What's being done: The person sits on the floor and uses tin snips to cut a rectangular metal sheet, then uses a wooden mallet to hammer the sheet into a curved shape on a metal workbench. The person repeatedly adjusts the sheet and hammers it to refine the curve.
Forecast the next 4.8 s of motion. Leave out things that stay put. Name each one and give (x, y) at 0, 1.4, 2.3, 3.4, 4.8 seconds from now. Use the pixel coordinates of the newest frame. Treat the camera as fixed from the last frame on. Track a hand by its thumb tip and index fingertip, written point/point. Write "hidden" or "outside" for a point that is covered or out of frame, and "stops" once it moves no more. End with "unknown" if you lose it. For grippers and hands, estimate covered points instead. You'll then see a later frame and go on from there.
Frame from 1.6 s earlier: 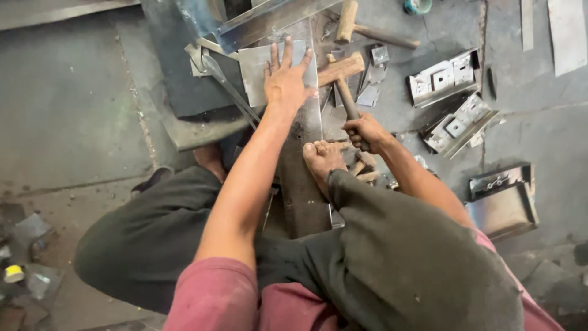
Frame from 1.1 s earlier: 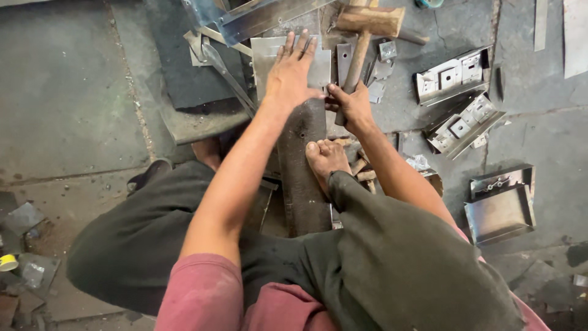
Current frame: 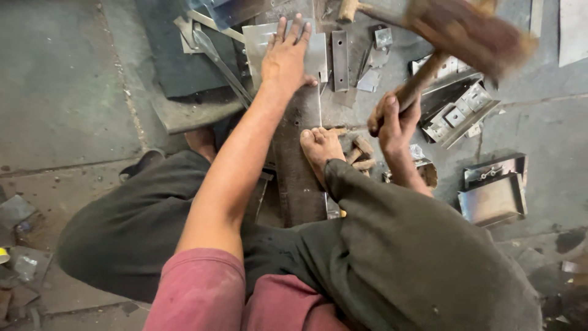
small rectangular metal sheet with folded lip: (285, 57) (284, 49) (283, 76) (283, 57) (322, 71)
wooden mallet: (443, 55) (349, 64) (377, 85) (304, 37) (320, 118)
left hand: (314, 88)/(307, 23) (317, 85)/(314, 17) (247, 78)/(248, 72) (272, 52)/(253, 47) (285, 88)/(282, 92)
right hand: (386, 98)/(387, 98) (335, 110)/(344, 114) (355, 119)/(359, 126) (356, 85)/(354, 44) (370, 66)/(346, 64)

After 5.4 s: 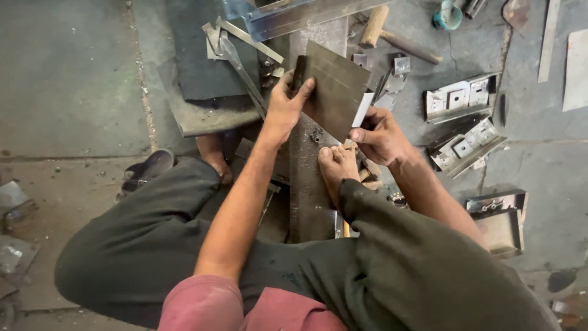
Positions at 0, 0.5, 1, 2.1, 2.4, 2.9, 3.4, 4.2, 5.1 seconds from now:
small rectangular metal sheet with folded lip: (333, 90) (334, 74) (316, 66) (308, 68) (308, 68) (279, 67) (208, 20) outside outside
long tin snips: (244, 76) (244, 76) (244, 76) (257, 28) (441, 42) (371, 53) (327, 34) (292, 46) (292, 48)
left hand: (312, 81)/(309, 72) (303, 70)/(300, 57) (301, 110)/(321, 101) (266, 78)/(262, 70) (302, 95)/(282, 90) (275, 94)/(267, 86) (247, 67)/(236, 62) outside outside
right hand: (355, 133)/(347, 114) (360, 104)/(357, 89) (343, 90)/(337, 77) (326, 97)/(321, 55) (405, 55)/(410, 31) (347, 105)/(352, 84) (319, 106)/(316, 104) (314, 121)/(308, 105) (314, 122)/(310, 112)

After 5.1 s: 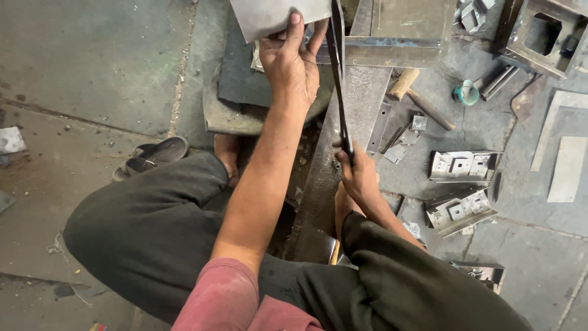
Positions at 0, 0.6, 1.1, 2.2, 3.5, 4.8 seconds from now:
small rectangular metal sheet with folded lip: (277, 15) (276, 22) (271, 24) (284, 40) (357, 101) (393, 128)
wooden mallet: (373, 179) (373, 179) (373, 179) (373, 179) (408, 155) (480, 121)
long tin snips: (340, 83) (339, 83) (335, 82) (284, 144) (286, 78) (286, 78)
left hand: (297, 21)/(288, 13) (296, 18)/(288, 10) (292, 20)/(285, 11) (284, 70)/(269, 52) (339, 104)/(337, 100) (381, 103)/(376, 93)
right hand: (342, 151)/(340, 141) (339, 146)/(341, 152) (335, 143)/(337, 149) (284, 157)/(283, 160) (389, 196)/(389, 187) (406, 148)/(418, 150)

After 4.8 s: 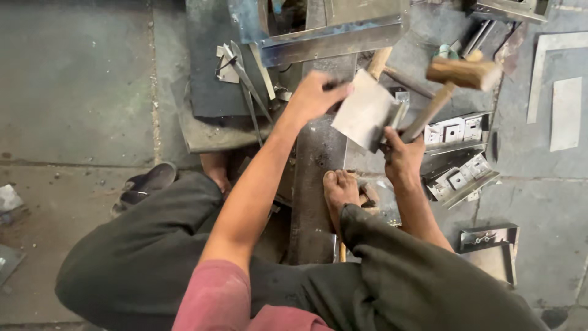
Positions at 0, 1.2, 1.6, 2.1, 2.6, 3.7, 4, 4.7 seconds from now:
small rectangular metal sheet with folded lip: (369, 111) (357, 149) stops
wooden mallet: (448, 89) (442, 100) (448, 30) (417, 30) (418, 55) (377, 97) (376, 108) (390, 121)
large metal panel with rails and opening: (326, 28) (333, 49) (342, 55) (341, 55) (337, 59) (332, 63) (329, 62) (323, 72)
left hand: (349, 89)/(343, 80) (306, 52)/(264, 28) (310, 56)/(272, 33) (309, 55)/(268, 33) (308, 54)/(268, 33) (304, 49)/(263, 33) stops
right hand: (386, 128)/(399, 128) (398, 134)/(399, 135) (422, 46)/(412, 56) (393, 46)/(391, 56) (390, 80)/(390, 89) (378, 147)/(381, 162) (373, 165)/(374, 176) (361, 169)/(367, 165)

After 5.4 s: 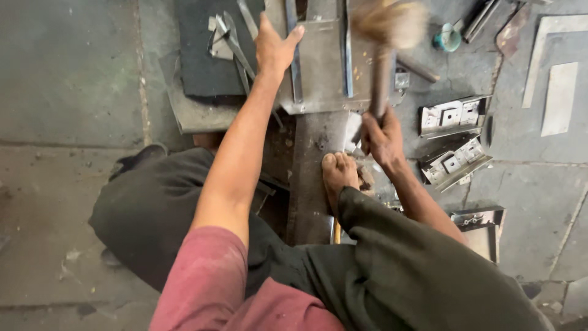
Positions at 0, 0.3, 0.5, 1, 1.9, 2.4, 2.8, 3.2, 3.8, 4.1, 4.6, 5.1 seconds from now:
small rectangular metal sheet with folded lip: (355, 131) (355, 131) (355, 131) (355, 131) (355, 131) (355, 131) (355, 131) (355, 131) (355, 136) (360, 133) (334, 48) (326, 38)
wooden mallet: (383, 51) (405, 40) (378, 35) (375, 22) (383, 3) (376, 29) (370, 62) (413, 118) (410, 136) stops
left hand: (305, 23)/(260, 4) (306, 24)/(261, 4) (307, 23)/(261, 1) (308, 24)/outside (309, 23)/(265, 1) (308, 24)/(264, 3) (306, 27)/(264, 8) (300, 32)/(261, 10) (299, 42)/(261, 20) (300, 43)/(265, 23) (280, 28)/(281, 39) (280, 23)/(278, 29)
right hand: (363, 112)/(368, 114) (371, 92)/(375, 95) (364, 89)/(368, 91) (365, 55)/(371, 58) (369, 16)/(377, 21) (370, 72)/(380, 73) (369, 119)/(379, 119) (394, 149)/(405, 150) (363, 133)/(361, 128) (368, 144)/(368, 138) (352, 94)/(348, 77) (343, 86)/(332, 74)

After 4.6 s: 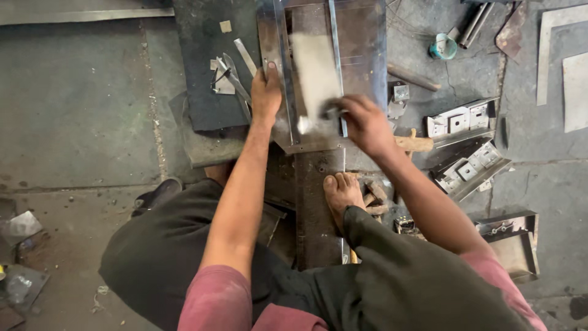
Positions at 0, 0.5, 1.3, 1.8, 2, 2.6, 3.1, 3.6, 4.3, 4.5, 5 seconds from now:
small rectangular metal sheet with folded lip: (317, 78) (310, 70) (316, 52) (316, 46) (322, 11) (263, 79) stops
wooden mallet: (411, 148) (411, 148) (411, 148) (411, 148) (411, 148) (411, 148) (411, 148) (402, 156) (366, 112) (368, 105) (329, 106)
large metal panel with rails and opening: (322, 69) (320, 71) (325, 59) (323, 57) (328, 45) (281, 13) (231, 62) (254, 76) (255, 75) (252, 82) (255, 83)
left hand: (272, 62)/(276, 72) (271, 59)/(271, 64) (270, 48)/(275, 53) (277, 50)/(274, 54) (295, 43)/(272, 33) (248, 24)/(208, 24) (194, 85)/(201, 93) (215, 83)/(217, 87) (246, 80)/(189, 82) (257, 85)/(187, 79) (259, 89)/(192, 75)
right hand: (345, 116)/(338, 101) (336, 108)/(324, 99) (317, 98)/(314, 88) (319, 92)/(310, 79) (329, 54)/(332, 26) (399, 44)/(379, 40) (391, 142)/(412, 134) (382, 173)/(390, 157) (370, 152)/(367, 151) (358, 154)/(356, 157) (338, 150)/(340, 159)

